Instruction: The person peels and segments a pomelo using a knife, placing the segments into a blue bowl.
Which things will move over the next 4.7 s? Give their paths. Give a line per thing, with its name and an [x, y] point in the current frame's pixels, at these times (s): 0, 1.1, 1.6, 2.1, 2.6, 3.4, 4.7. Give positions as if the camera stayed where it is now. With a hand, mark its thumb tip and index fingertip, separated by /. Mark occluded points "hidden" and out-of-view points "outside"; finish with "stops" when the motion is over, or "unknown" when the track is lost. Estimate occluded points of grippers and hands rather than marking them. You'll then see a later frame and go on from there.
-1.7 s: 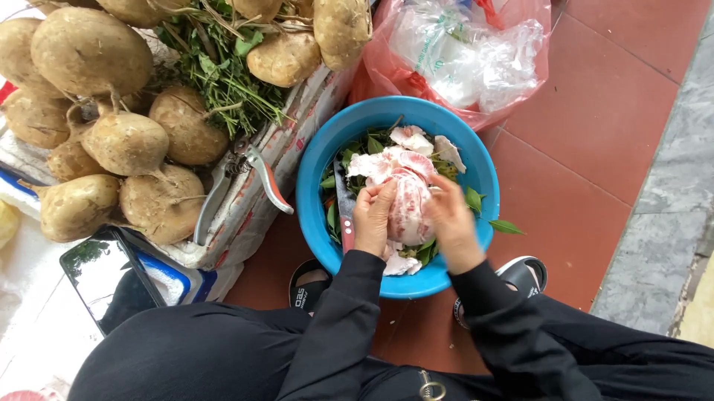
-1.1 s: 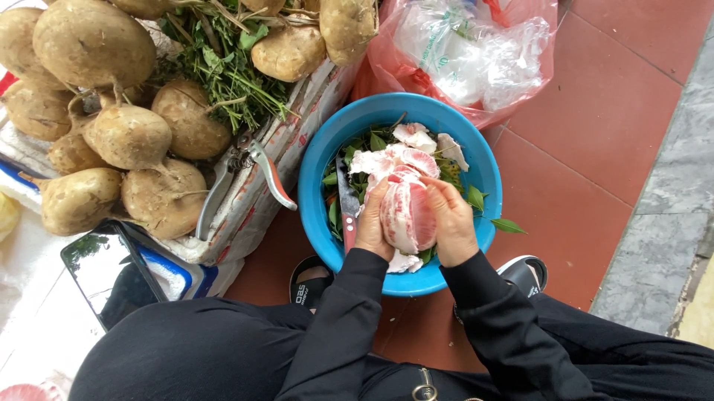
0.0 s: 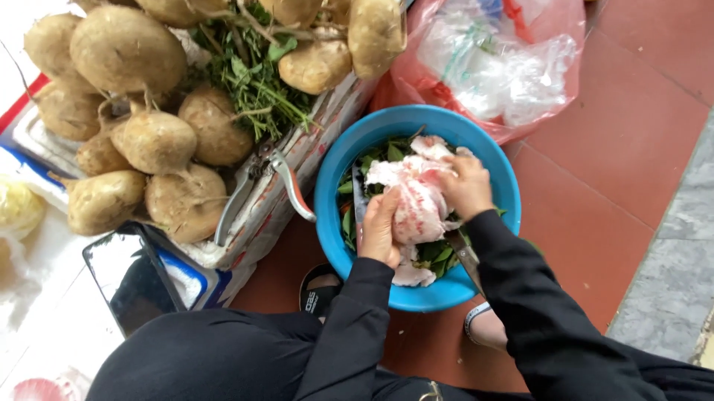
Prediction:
peeled pink pomelo half: [415, 212] [421, 214] [431, 228] [429, 218] [430, 227] [414, 213] [419, 213]
left hand: [401, 187]/[397, 198] [405, 176]/[404, 199] [440, 200]/[428, 201] [418, 194]/[420, 206] [414, 185]/[413, 184] [395, 179]/[420, 197] [405, 181]/[411, 183]
right hand: [437, 171]/[443, 155] [429, 251]/[443, 188] [448, 224]/[442, 197] [440, 214]/[448, 193] [455, 201]/[445, 194] [430, 176]/[436, 161] [426, 243]/[443, 185]

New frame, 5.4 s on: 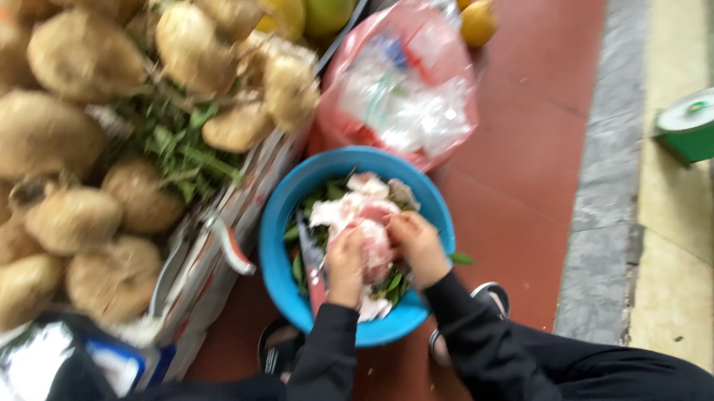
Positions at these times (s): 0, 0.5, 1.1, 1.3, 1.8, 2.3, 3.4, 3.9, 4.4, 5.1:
peeled pink pomelo half: [371, 247] [364, 258] [351, 258] [348, 253] [351, 254] [352, 250] [368, 261] [375, 265] [376, 269] [381, 280]
pink pomelo segment: hidden hidden [409, 232] [369, 218] [359, 235] stops
left hand: [360, 231]/[366, 232] [349, 238]/[353, 234] [328, 230]/[344, 251] [330, 233]/[348, 241] [344, 236]/[344, 222] [339, 236]/[342, 223] [365, 243]/[368, 236] [384, 260]/[378, 244] [389, 283]/[378, 255] [367, 282]/[364, 257]
right hand: [391, 221]/[386, 217] [367, 238]/[362, 236] [398, 229]/[403, 211] [365, 223]/[366, 202] [357, 245]/[357, 239] [355, 266]/[353, 240] [375, 255]/[365, 234] [373, 284]/[377, 259] [385, 286]/[381, 263] [398, 277]/[382, 257]

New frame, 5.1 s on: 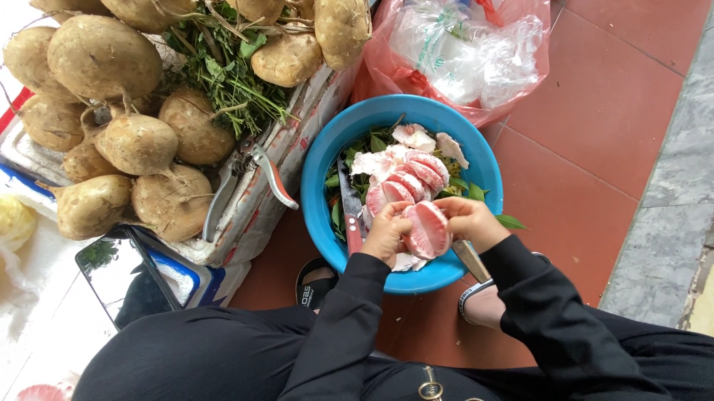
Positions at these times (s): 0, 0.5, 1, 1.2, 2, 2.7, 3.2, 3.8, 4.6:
peeled pink pomelo half: [425, 229] [420, 231] [367, 161] [377, 163] [375, 156] [364, 161] [351, 153] [353, 156] [356, 161]
pink pomelo segment: hidden [444, 222] [416, 142] [399, 142] [424, 140] [413, 137] [367, 157] [371, 161] [377, 167]
left hand: [410, 230]/[409, 205] [420, 227]/[416, 198] [373, 164]/[359, 151] [375, 160]/[367, 148] [383, 165]/[376, 146] [377, 166]/[382, 157] [339, 155]/[343, 143] [384, 144]/[376, 121] outside/[40, 390]
right hand: [445, 228]/[429, 206] [436, 212]/[434, 201] [410, 153]/[415, 131] [397, 146]/[402, 133] [421, 146]/[426, 128] [411, 143]/[418, 123] [366, 155]/[361, 146] [414, 150]/[407, 134] [344, 256]/[345, 241]

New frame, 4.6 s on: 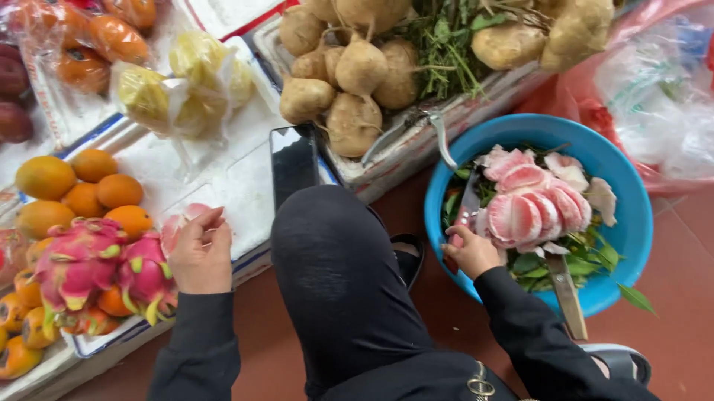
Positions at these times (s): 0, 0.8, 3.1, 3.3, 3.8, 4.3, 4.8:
peeled pomelo half with white pith: [190, 228] [197, 228] [253, 173] [370, 138] [405, 160] [414, 165] [420, 166]
red-handled knife: [465, 217] [458, 200] [458, 200] [458, 200] [446, 209] [451, 207] [460, 207]
left hand: [222, 225]/[217, 211] [230, 236]/[205, 211] [258, 176]/[255, 93] [337, 166]/[351, 67] [383, 168]/[403, 102] [398, 173]/[412, 104] [405, 175]/[417, 111]
right hand: [443, 247]/[448, 235] [475, 231]/[470, 221] [488, 230]/[490, 217] [470, 208]/[479, 191] [428, 213]/[434, 208] [424, 217]/[431, 210] [457, 214]/[453, 213]

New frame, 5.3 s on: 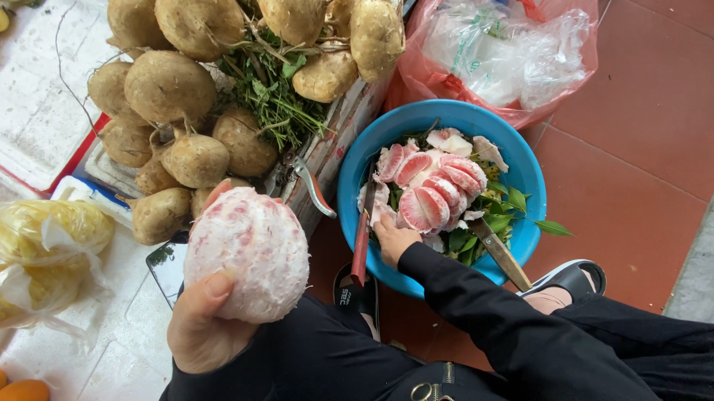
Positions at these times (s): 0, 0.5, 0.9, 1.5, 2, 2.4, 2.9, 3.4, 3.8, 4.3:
peeled pomelo half with white pith: [247, 255] [406, 238] [438, 246] [465, 271] [458, 263] [472, 269] [497, 278] [473, 231] [463, 233] [454, 229]
piece of pomelo rind: [490, 153] [490, 153] [490, 153] [511, 124] [428, 136] stops
left hand: [219, 285]/[231, 192] [394, 224]/[381, 201] [431, 224]/[430, 219] [459, 246]/[460, 241] [453, 243]/[455, 241] [477, 246]/[474, 242] [498, 261]/[489, 249] [455, 218]/[446, 203] [472, 227]/[445, 200] [457, 215]/[433, 197]
right hand: [385, 242]/[376, 224] [445, 231]/[432, 210] [505, 186]/[506, 183] [517, 125]/[527, 135] [442, 133]/[447, 121] [489, 230]/[486, 221] [511, 269]/[512, 232] [494, 237]/[495, 208] [483, 233]/[485, 213] [460, 249]/[471, 207]

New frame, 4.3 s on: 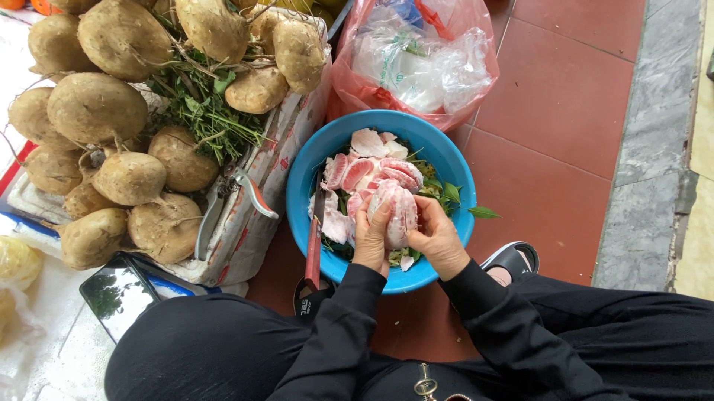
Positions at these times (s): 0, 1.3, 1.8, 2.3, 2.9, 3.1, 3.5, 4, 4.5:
peeled pomelo half with white pith: [393, 216] [369, 202] [361, 198] [364, 207] [362, 200] [373, 198] [381, 207] [406, 234] [402, 233]
wooden-handled knife: hidden [436, 236] [474, 157] [441, 151] stops
left hand: [392, 201]/[373, 191] [351, 187]/[348, 184] [330, 184]/[344, 178] [335, 185]/[350, 187] [337, 184]/[353, 188] [352, 176]/[352, 178] [387, 196]/[362, 182] [409, 215]/[391, 204] [404, 212]/[388, 207]
right hand: [401, 234]/[406, 194] [440, 256]/[430, 226] [508, 183]/[491, 159] [457, 165]/[451, 166] [460, 167]/[454, 144] [425, 178]/[425, 152] [388, 208]/[385, 186] [415, 225]/[414, 192] [406, 223]/[405, 199]

